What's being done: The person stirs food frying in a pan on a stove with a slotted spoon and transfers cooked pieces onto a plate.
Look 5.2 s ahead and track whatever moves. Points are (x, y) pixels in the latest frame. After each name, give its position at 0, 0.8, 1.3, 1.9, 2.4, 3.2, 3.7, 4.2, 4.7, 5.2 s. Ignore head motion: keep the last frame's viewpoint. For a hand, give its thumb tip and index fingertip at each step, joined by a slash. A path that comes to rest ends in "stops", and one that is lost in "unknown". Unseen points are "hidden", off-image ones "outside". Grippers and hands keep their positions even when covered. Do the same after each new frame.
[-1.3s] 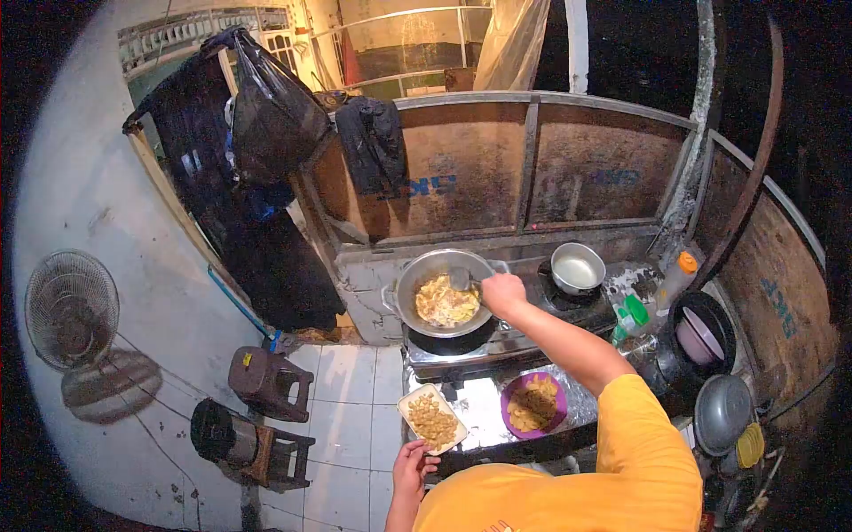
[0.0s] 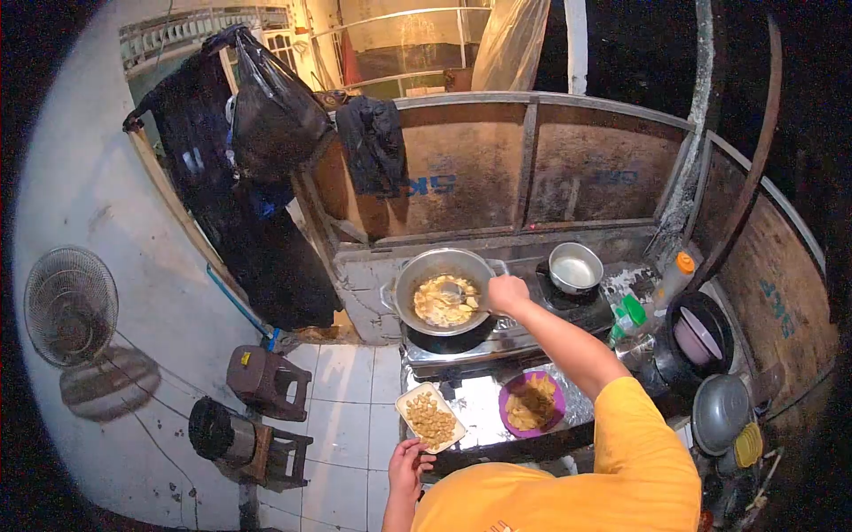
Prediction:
metal slotted spoon: (465, 301) (467, 281) (461, 295) (467, 288) (478, 300) (469, 306) (455, 304) (465, 299) (482, 278) (460, 292)
left hand: (417, 449)/(418, 442) (419, 448)/(421, 442) (419, 449)/(421, 444) (415, 449)/(417, 443) (416, 450)/(417, 445) (416, 452)/(417, 446) (425, 445)/(427, 440) (436, 435)/(438, 430) (446, 427)/(444, 424) (439, 426)/(439, 422)
right hand: (495, 298)/(497, 296) (511, 294)/(512, 294) (501, 309)/(502, 310) (509, 304)/(510, 303) (522, 313)/(523, 313) (508, 318)/(508, 317) (496, 324)/(496, 323) (505, 316)/(506, 317) (520, 294)/(521, 295) (512, 305)/(512, 306)

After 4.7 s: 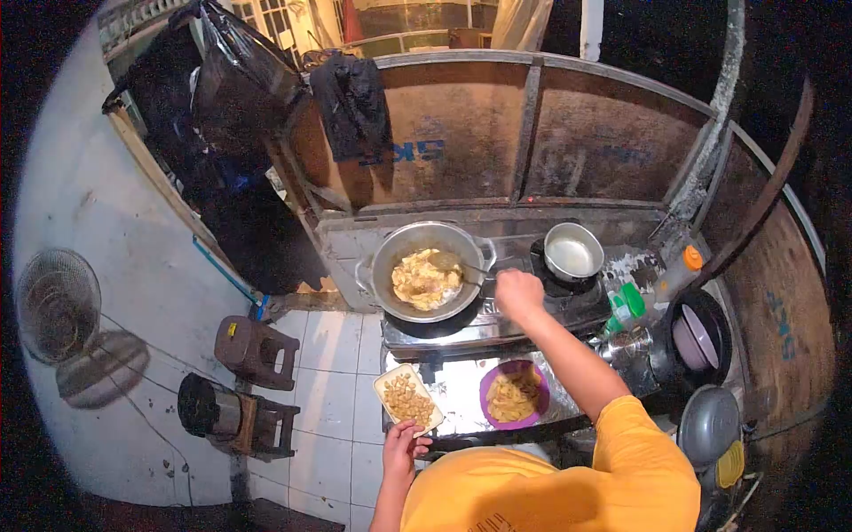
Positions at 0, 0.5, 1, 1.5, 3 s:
metal slotted spoon: (461, 267) (433, 283) (433, 294) (428, 297) (438, 303)
left hand: (411, 430)/(411, 425) (404, 429)/(406, 422) (394, 437)/(397, 430) (387, 446)/(390, 439) (385, 447)/(389, 440)
right hand: (503, 290)/(504, 290) (493, 303)/(493, 302) (493, 325)/(492, 323) (485, 332)/(485, 329) (493, 336)/(492, 332)

